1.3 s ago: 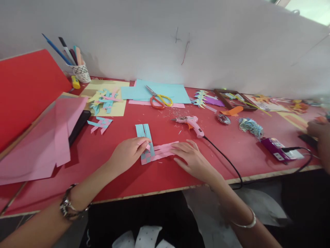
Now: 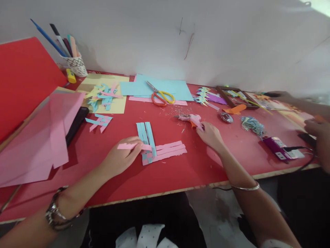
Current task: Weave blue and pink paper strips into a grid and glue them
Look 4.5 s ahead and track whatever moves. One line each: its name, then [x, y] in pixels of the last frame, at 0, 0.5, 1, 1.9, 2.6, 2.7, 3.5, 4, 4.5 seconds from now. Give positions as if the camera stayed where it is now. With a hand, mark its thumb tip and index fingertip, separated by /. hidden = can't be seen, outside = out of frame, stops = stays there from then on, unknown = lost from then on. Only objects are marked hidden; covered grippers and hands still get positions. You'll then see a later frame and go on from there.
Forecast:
pink hot glue gun: [194, 121] [183, 135] [178, 139] [186, 140] [200, 139] [202, 139] [183, 138] [178, 142] [184, 140]
left hand: [142, 142]/[147, 153] [137, 139]/[146, 151] stops
right hand: [199, 128]/[197, 129] [183, 148]/[188, 139] [181, 151]/[183, 141] [191, 150]/[192, 143] [204, 150]/[204, 143] [206, 150]/[207, 143] [185, 151]/[190, 141] [183, 152]/[183, 143] [188, 151]/[189, 142]

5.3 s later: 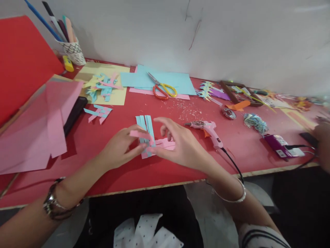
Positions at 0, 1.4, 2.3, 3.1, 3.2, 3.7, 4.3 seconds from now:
woven blue and pink paper strips: [151, 144] [155, 144] [155, 144] [156, 144] [156, 143] [156, 142] [153, 135]
left hand: [145, 141]/[149, 141] [146, 149]/[153, 152] [146, 149]/[150, 152] [145, 148]/[154, 152] [145, 148]/[154, 152] [156, 146]/[158, 135] [168, 163]/[163, 162]
right hand: [150, 148]/[152, 123] [184, 133]/[178, 133] [161, 152]/[158, 143] [186, 140]/[181, 137] [188, 139]/[186, 135] [175, 158]/[159, 154] [175, 163]/[152, 168]

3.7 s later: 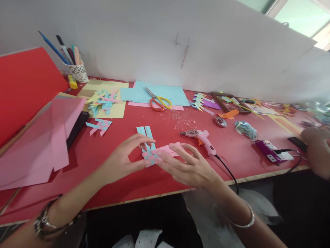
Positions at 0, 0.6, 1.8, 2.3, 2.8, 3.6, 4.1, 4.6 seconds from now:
woven blue and pink paper strips: [153, 152] [150, 145] [151, 149] [150, 144] [148, 147] [145, 150] stops
pink hot glue gun: [202, 137] [202, 137] [202, 137] [202, 137] [202, 137] [201, 136] [202, 135] [202, 125]
left hand: [153, 155]/[155, 144] [163, 170]/[159, 169] [143, 163]/[146, 163] [145, 155]/[146, 157] unknown
right hand: [171, 166]/[156, 163] [171, 170]/[149, 176] [158, 167]/[152, 154] [159, 149]/[158, 153] [236, 131]/[246, 115] [206, 145]/[205, 146] [206, 145]/[204, 146] [201, 138]/[202, 136]

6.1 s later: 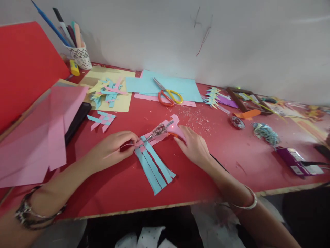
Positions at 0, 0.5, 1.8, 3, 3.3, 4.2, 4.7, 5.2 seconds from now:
pink hot glue gun: [170, 127] [177, 125] [193, 119] [210, 122] stops
left hand: [135, 146]/[135, 147] [134, 145]/[135, 148] [135, 145]/[136, 148] [147, 134]/[147, 132] [146, 142]/[145, 134] [146, 153]/[148, 141] stops
right hand: [176, 137]/[176, 129] [184, 134]/[182, 126] [198, 128]/[197, 121] [160, 128]/[159, 123] [174, 116]/[167, 124] [167, 127]/[165, 131] stops

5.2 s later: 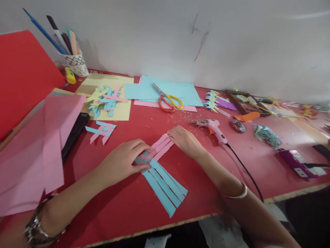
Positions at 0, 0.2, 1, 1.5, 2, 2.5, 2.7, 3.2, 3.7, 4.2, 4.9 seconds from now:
woven blue and pink paper strips: [155, 163] [155, 164] [155, 163] [155, 163] [155, 163] [155, 163] [156, 164] [156, 169] [154, 164] [160, 163] [171, 171]
left hand: [151, 165]/[150, 153] [151, 164]/[150, 153] [150, 164]/[148, 156] [150, 164]/[145, 158] [150, 164]/[145, 158] [149, 165]/[148, 153] [149, 164]/[150, 149] [148, 161]/[147, 136] [139, 157]/[132, 134] [152, 174]/[155, 158] [162, 185]/[165, 180]
right hand: [169, 136]/[167, 139] [170, 136]/[167, 138] [163, 151]/[154, 158] [171, 146]/[161, 151] [175, 142]/[164, 147] [177, 139]/[168, 142] [179, 135]/[173, 137] [183, 134]/[175, 135] [170, 148]/[164, 143] [168, 173]/[162, 162] [163, 145]/[159, 124]

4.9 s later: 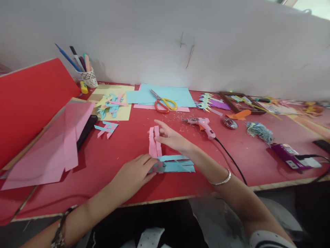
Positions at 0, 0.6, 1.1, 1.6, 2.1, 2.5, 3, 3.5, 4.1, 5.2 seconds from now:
woven blue and pink paper strips: [162, 158] [161, 157] [157, 151] [154, 142] [156, 140] [155, 141] [155, 142] stops
left hand: [154, 169]/[157, 167] [154, 168]/[157, 165] [149, 162]/[151, 162] [149, 151]/[150, 149] [153, 151]/[153, 143] [154, 150]/[154, 142] [154, 150]/[155, 142] [154, 151]/[155, 142] [154, 151]/[155, 142] [156, 146]/[159, 142]
right hand: [154, 137]/[152, 120] [160, 134]/[149, 132] [166, 143]/[160, 139] [174, 138]/[166, 139] [185, 136]/[175, 135] [162, 147]/[156, 140] [162, 144]/[157, 138] [166, 140]/[160, 142] [166, 143]/[164, 146] [167, 135]/[166, 131]

